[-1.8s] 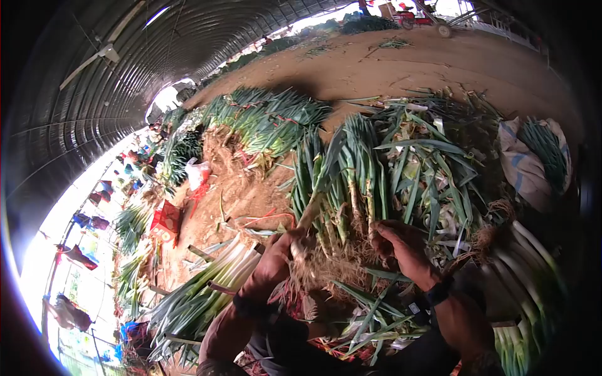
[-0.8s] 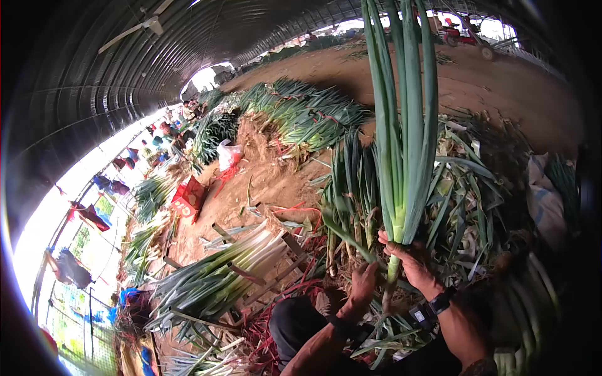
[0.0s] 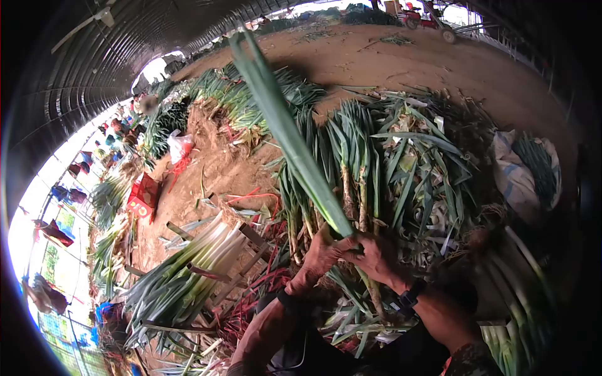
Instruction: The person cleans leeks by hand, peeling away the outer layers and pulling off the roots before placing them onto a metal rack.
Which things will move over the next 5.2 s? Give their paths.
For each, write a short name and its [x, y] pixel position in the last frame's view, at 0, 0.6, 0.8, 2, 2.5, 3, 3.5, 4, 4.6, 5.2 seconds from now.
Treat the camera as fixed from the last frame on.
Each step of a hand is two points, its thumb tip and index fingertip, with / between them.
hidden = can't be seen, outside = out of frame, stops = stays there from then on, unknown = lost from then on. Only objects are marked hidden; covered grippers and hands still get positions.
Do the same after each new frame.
large leek with long green leaves and a curved white stem: [325, 202] [251, 196] [251, 201] [289, 204] [290, 203] [284, 207] [245, 214] [230, 214] [238, 213] [246, 210]
left hand: [358, 236]/[353, 225] [271, 203]/[270, 201] [268, 205]/[270, 204] [290, 219]/[292, 203] [289, 218]/[293, 203] [293, 217]/[296, 210] [242, 216]/[253, 210] [225, 217]/[235, 202] [234, 217]/[250, 202] [246, 220]/[265, 207]
right hand: [344, 252]/[345, 238] [346, 301]/[347, 300] [359, 315]/[362, 309] [324, 242]/[324, 242] [321, 244]/[321, 245] [330, 237]/[327, 237] [339, 257]/[332, 266] [326, 272]/[325, 264] [314, 263]/[314, 262] [350, 258]/[354, 264]

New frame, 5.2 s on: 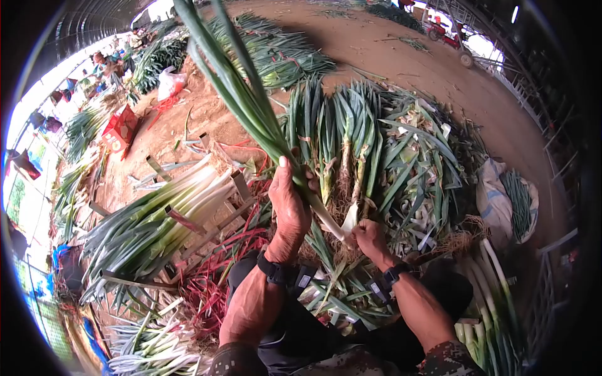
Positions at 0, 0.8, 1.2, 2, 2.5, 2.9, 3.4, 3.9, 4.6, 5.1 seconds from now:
large leek with long green leaves and a curved white stem: [277, 149] [213, 152] [221, 157] [223, 161] [211, 166] [217, 168] [207, 160] [210, 169] [224, 168] [209, 172]
left hand: [277, 159]/[297, 151] [202, 155]/[233, 138] [207, 158]/[235, 148] [210, 160]/[229, 154] [201, 163]/[221, 156] [210, 165]/[230, 161] [199, 160]/[225, 154] [210, 160]/[227, 165] [225, 157]/[240, 159] [210, 160]/[226, 158]
right hand: [354, 229]/[356, 235] [366, 226]/[364, 223] [344, 261]/[341, 251] [362, 274]/[362, 269] [349, 259]/[347, 244] [347, 261]/[344, 256] [378, 269]/[376, 256] [348, 251]/[345, 242] [330, 247]/[329, 245] [362, 262]/[363, 258]

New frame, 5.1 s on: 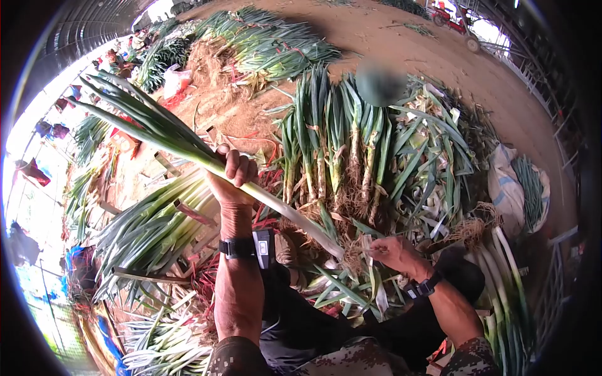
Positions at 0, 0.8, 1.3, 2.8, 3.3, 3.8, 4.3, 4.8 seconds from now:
large leek with long green leaves and a curved white stem: [212, 163] [241, 152] [232, 160] [233, 155] [238, 159] [207, 165] [214, 167] [218, 163]
left hand: [212, 151]/[227, 149] [233, 148]/[263, 142] [227, 149]/[250, 143] [219, 152]/[235, 149] [221, 152]/[237, 148] [203, 165]/[209, 159] [201, 165]/[216, 159] [202, 162]/[219, 151]
right hand: [371, 250]/[373, 246] [337, 221]/[335, 220] [375, 231]/[372, 234] [364, 258]/[367, 254] [350, 251]/[350, 249] [368, 246]/[370, 234] [342, 243]/[344, 239] [379, 228]/[379, 230]

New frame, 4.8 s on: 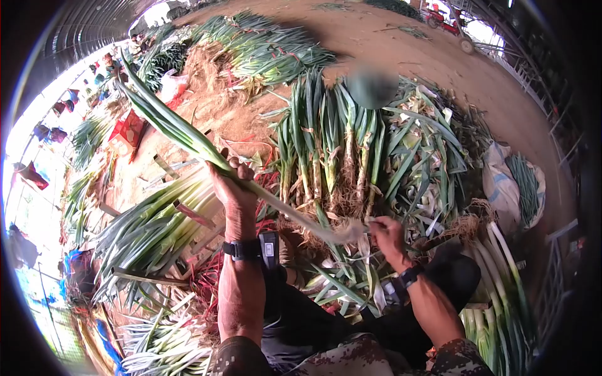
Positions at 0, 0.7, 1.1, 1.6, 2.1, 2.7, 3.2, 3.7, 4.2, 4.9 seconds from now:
large leek with long green leaves and a curved white stem: [218, 162] [213, 166] [196, 170] [206, 154] [155, 165] [120, 198] [144, 208] [158, 200] hidden hidden
left hand: [202, 161]/[219, 150] [200, 163]/[217, 154] [189, 171]/[208, 159] [218, 148]/[240, 147] [162, 160]/[174, 163] [106, 197]/[118, 195] [137, 213]/[144, 211] [162, 202]/[169, 204] [172, 137]/[189, 132] [284, 137]/[302, 139]
right hand: [374, 224]/[373, 226] [347, 251]/[350, 249] [374, 256]/[373, 249] [342, 265]/[342, 259] [365, 268]/[365, 264] [359, 255]/[357, 252] [352, 271]/[353, 269] [351, 275]/[354, 274] [351, 275]/[352, 272] [365, 208]/[362, 210]

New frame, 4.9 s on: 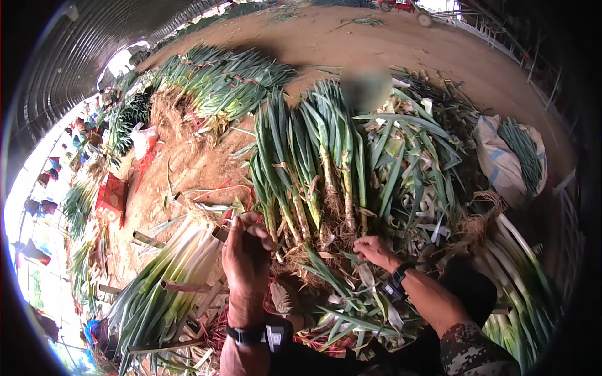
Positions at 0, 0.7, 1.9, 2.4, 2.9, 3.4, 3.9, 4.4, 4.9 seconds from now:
leek with blue-green leaves and a dirty stem: [325, 153] [323, 153] [356, 180] [331, 215] [340, 206] [330, 195] [326, 207] [325, 202] [318, 207]
left hand: [232, 221]/[253, 217] [240, 207]/[258, 208] [334, 243]/[322, 239] [317, 209]/[323, 213] [321, 211]/[324, 203] [319, 219]/[327, 218] [316, 228]/[326, 234] [368, 310]/[372, 304] [313, 233]/[323, 231]
right hand: [356, 245]/[354, 246] [324, 195]/[334, 191] [408, 265]/[390, 264] [362, 326]/[362, 312] [349, 273]/[344, 261] [351, 273]/[351, 271] [366, 262]/[364, 261] [379, 234]/[366, 252] [365, 254]/[356, 252]

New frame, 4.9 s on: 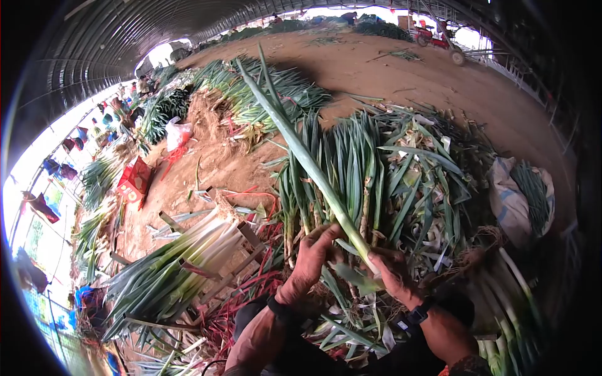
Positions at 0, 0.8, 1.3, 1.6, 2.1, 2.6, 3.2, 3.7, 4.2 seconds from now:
leek with blue-green leaves and a dirty stem: [339, 212] [324, 203] [330, 193] [324, 207] [296, 203] [291, 202] [259, 201] [244, 197] [270, 220]
left hand: [333, 228]/[340, 231] [332, 228]/[336, 230] [374, 290]/[375, 284] [328, 217]/[331, 215] [301, 208]/[303, 201] [286, 205]/[294, 208] [249, 200]/[265, 196] [235, 196]/[253, 185] [249, 202]/[283, 189]
right hand: [372, 254]/[364, 253] [368, 261]/[361, 258] [380, 249]/[371, 263] [372, 258]/[363, 270] [338, 281]/[350, 274] [334, 300]/[341, 300] [326, 287]/[342, 284] [372, 335]/[377, 333] [314, 278]/[312, 262]

